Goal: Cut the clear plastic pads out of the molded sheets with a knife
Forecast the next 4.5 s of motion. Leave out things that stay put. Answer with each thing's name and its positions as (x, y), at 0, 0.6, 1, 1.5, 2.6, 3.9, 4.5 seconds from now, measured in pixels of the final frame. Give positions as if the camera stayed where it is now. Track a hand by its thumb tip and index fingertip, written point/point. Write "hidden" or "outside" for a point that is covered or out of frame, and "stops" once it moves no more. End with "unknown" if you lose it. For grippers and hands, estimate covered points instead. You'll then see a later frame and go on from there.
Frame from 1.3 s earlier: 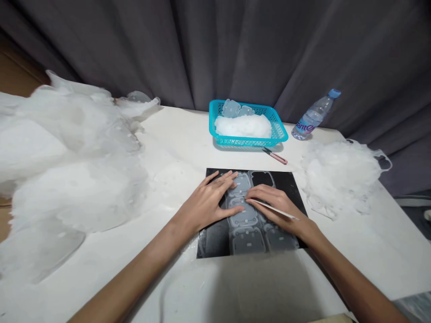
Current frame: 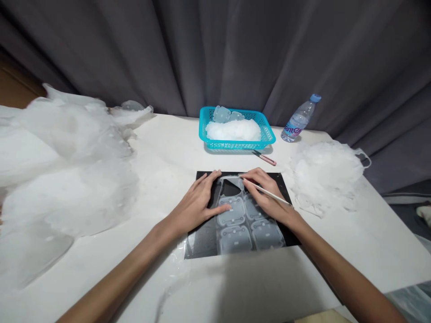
white craft knife: (267, 192) (260, 213) (253, 205) (267, 202) (256, 204) (250, 187) (248, 171)
clear plastic pad: (234, 181) (225, 184) (226, 186) (229, 186) (227, 196) (233, 205) (225, 197)
left hand: (232, 206)/(224, 172) (228, 184)/(232, 195) (227, 185)/(233, 183) (228, 185)/(234, 183) (233, 190)/(235, 194) (232, 196)/(231, 205) (224, 188)/(220, 198)
right hand: (246, 180)/(239, 178) (236, 202)/(226, 196) (241, 191)/(236, 192) (242, 191)/(240, 194) (242, 192)/(243, 197) (234, 189)/(233, 194) (239, 174)/(238, 176)

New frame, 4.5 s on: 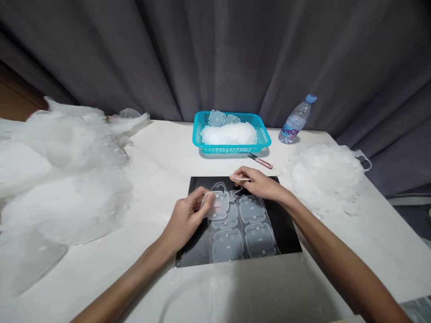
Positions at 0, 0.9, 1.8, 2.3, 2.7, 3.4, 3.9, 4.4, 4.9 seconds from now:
white craft knife: (240, 179) (240, 182) (235, 202) (246, 177) (250, 186) stops
clear plastic pad: (218, 205) (217, 203) (219, 214) (215, 201) (210, 200) (225, 214) (225, 210) (220, 214) (220, 225)
left hand: (216, 196)/(212, 206) (220, 198)/(214, 202) (226, 211)/(230, 209) (216, 190)/(212, 193) (219, 199)/(207, 191) (226, 208)/(226, 209) (225, 209)/(226, 210) (222, 205)/(222, 208) (222, 208)/(221, 209)
right hand: (233, 180)/(233, 183) (230, 184)/(230, 194) (234, 184)/(231, 188) (251, 182)/(254, 181) (224, 210)/(228, 212) (229, 204)/(229, 209) (227, 202)/(235, 195) (242, 176)/(246, 177) (264, 164)/(263, 166)

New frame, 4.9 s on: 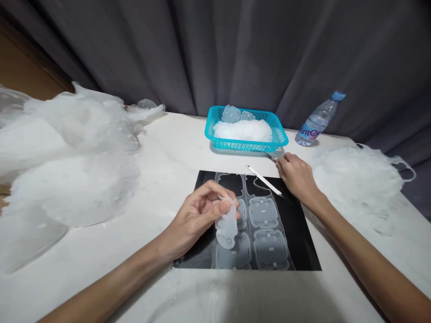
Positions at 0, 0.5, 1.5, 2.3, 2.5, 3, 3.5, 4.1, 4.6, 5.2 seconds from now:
pink-handled thread snips: (275, 159) (264, 195) (249, 214) (249, 214) (248, 215) (249, 215) (256, 208) (285, 176) (302, 184) (302, 184)
clear plastic pad: (227, 223) (228, 224) (233, 229) (233, 229) (233, 229) (234, 229) (233, 228) (234, 213) (234, 213) (234, 219)
left hand: (230, 202)/(229, 203) (235, 208)/(232, 208) (237, 214)/(233, 211) (237, 215)/(234, 211) (238, 215)/(235, 211) (239, 215)/(235, 212) (239, 214)/(235, 212) (238, 200)/(236, 202) (238, 200)/(241, 200) (243, 203)/(241, 201)
right hand: (278, 163)/(276, 165) (263, 204)/(254, 203) (256, 222)/(241, 202) (255, 223)/(240, 202) (255, 222)/(239, 202) (254, 222)/(238, 205) (258, 214)/(243, 198) (284, 178)/(281, 171) (268, 195)/(261, 184) (246, 211)/(244, 208)

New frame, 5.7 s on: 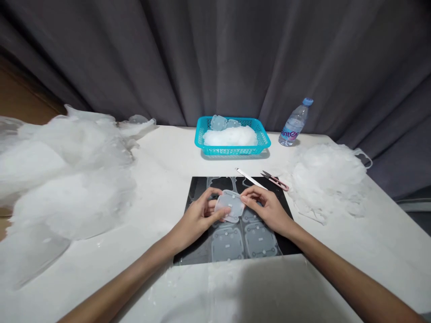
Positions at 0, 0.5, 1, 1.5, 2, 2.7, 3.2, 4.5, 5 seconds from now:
white craft knife: (252, 179) (252, 179) (252, 179) (252, 179) (257, 183) (298, 187) (280, 205) (264, 212) (275, 207)
clear molded plastic sheet: (242, 225) (242, 225) (242, 225) (239, 223) (235, 218) (237, 221) (241, 227) stops
clear plastic pad: (230, 206) (234, 204) (239, 201) (249, 134) hidden hidden hidden hidden hidden
left hand: (230, 210)/(225, 199) (235, 217)/(230, 200) (238, 216)/(231, 211) (242, 243)/(242, 219) (231, 220)/(232, 203) (245, 215)/(245, 183) (246, 210)/(251, 190) (248, 215)/(250, 192) (248, 215)/(251, 192)
right hand: (241, 199)/(240, 201) (241, 195)/(239, 199) (247, 190)/(245, 195) (252, 126)/(255, 137) (256, 185)/(259, 181) (275, 189)/(277, 191) (256, 200)/(250, 194) (252, 204)/(248, 206) (262, 202)/(257, 203)

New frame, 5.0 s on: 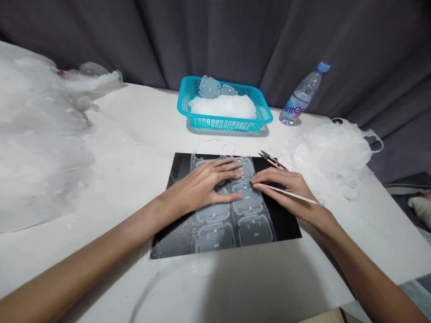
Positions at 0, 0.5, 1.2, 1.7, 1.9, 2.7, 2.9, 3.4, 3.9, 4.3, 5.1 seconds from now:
white craft knife: (288, 194) (280, 194) (274, 199) (285, 168) (293, 172) (277, 177) (278, 177) (273, 182) (255, 183) (278, 174) (273, 178)
clear plastic pad: (243, 171) (243, 171) (243, 171) (247, 156) (243, 157) (235, 165) (236, 165) (234, 166) (235, 169) stops
left hand: (241, 200)/(244, 175) (242, 198)/(245, 173) (242, 198)/(244, 175) (240, 196)/(236, 149) (242, 183)/(227, 151) (245, 166)/(237, 169) (246, 168)/(238, 167) (245, 171)/(239, 167) (246, 175)/(238, 174) (249, 171)/(244, 170) (248, 170)/(241, 177)
right hand: (259, 186)/(253, 187) (251, 188)/(244, 189) (248, 188)/(241, 188) (260, 152)/(253, 155) (255, 162)/(248, 161) (248, 171)/(247, 177) (250, 174)/(250, 177) (247, 178)/(246, 181) (253, 172)/(249, 177) (252, 170)/(248, 172) (256, 172)/(250, 170)

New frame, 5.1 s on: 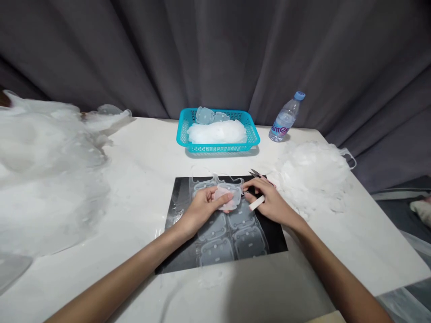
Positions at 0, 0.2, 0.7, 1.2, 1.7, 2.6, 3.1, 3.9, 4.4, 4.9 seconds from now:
white craft knife: (257, 203) (256, 193) (225, 177) (245, 178) (235, 181) (232, 186) (250, 192) (248, 183) (249, 185) (250, 147)
clear molded plastic sheet: (230, 233) (229, 235) (229, 234) (230, 234) (230, 231) (228, 206) (230, 233) stops
clear plastic pad: (228, 196) (230, 202) (232, 206) (230, 203) (233, 204) (236, 220) (230, 200) (226, 200) (225, 196) hidden
left hand: (237, 194)/(233, 199) (237, 200)/(230, 204) (233, 196)/(228, 213) (229, 193)/(225, 204) (229, 202)/(225, 211) (239, 217)/(237, 222) (231, 192)/(229, 195) (226, 190)/(221, 192) (227, 195)/(220, 191) (206, 225)/(210, 198)
right hand: (247, 193)/(242, 191) (242, 184)/(238, 181) (223, 184)/(226, 185) (228, 189)/(231, 192) (235, 177)/(234, 178) (241, 175)/(234, 178) (236, 200)/(235, 196) (231, 187)/(234, 195) (231, 188)/(233, 190) (245, 129)/(232, 144)

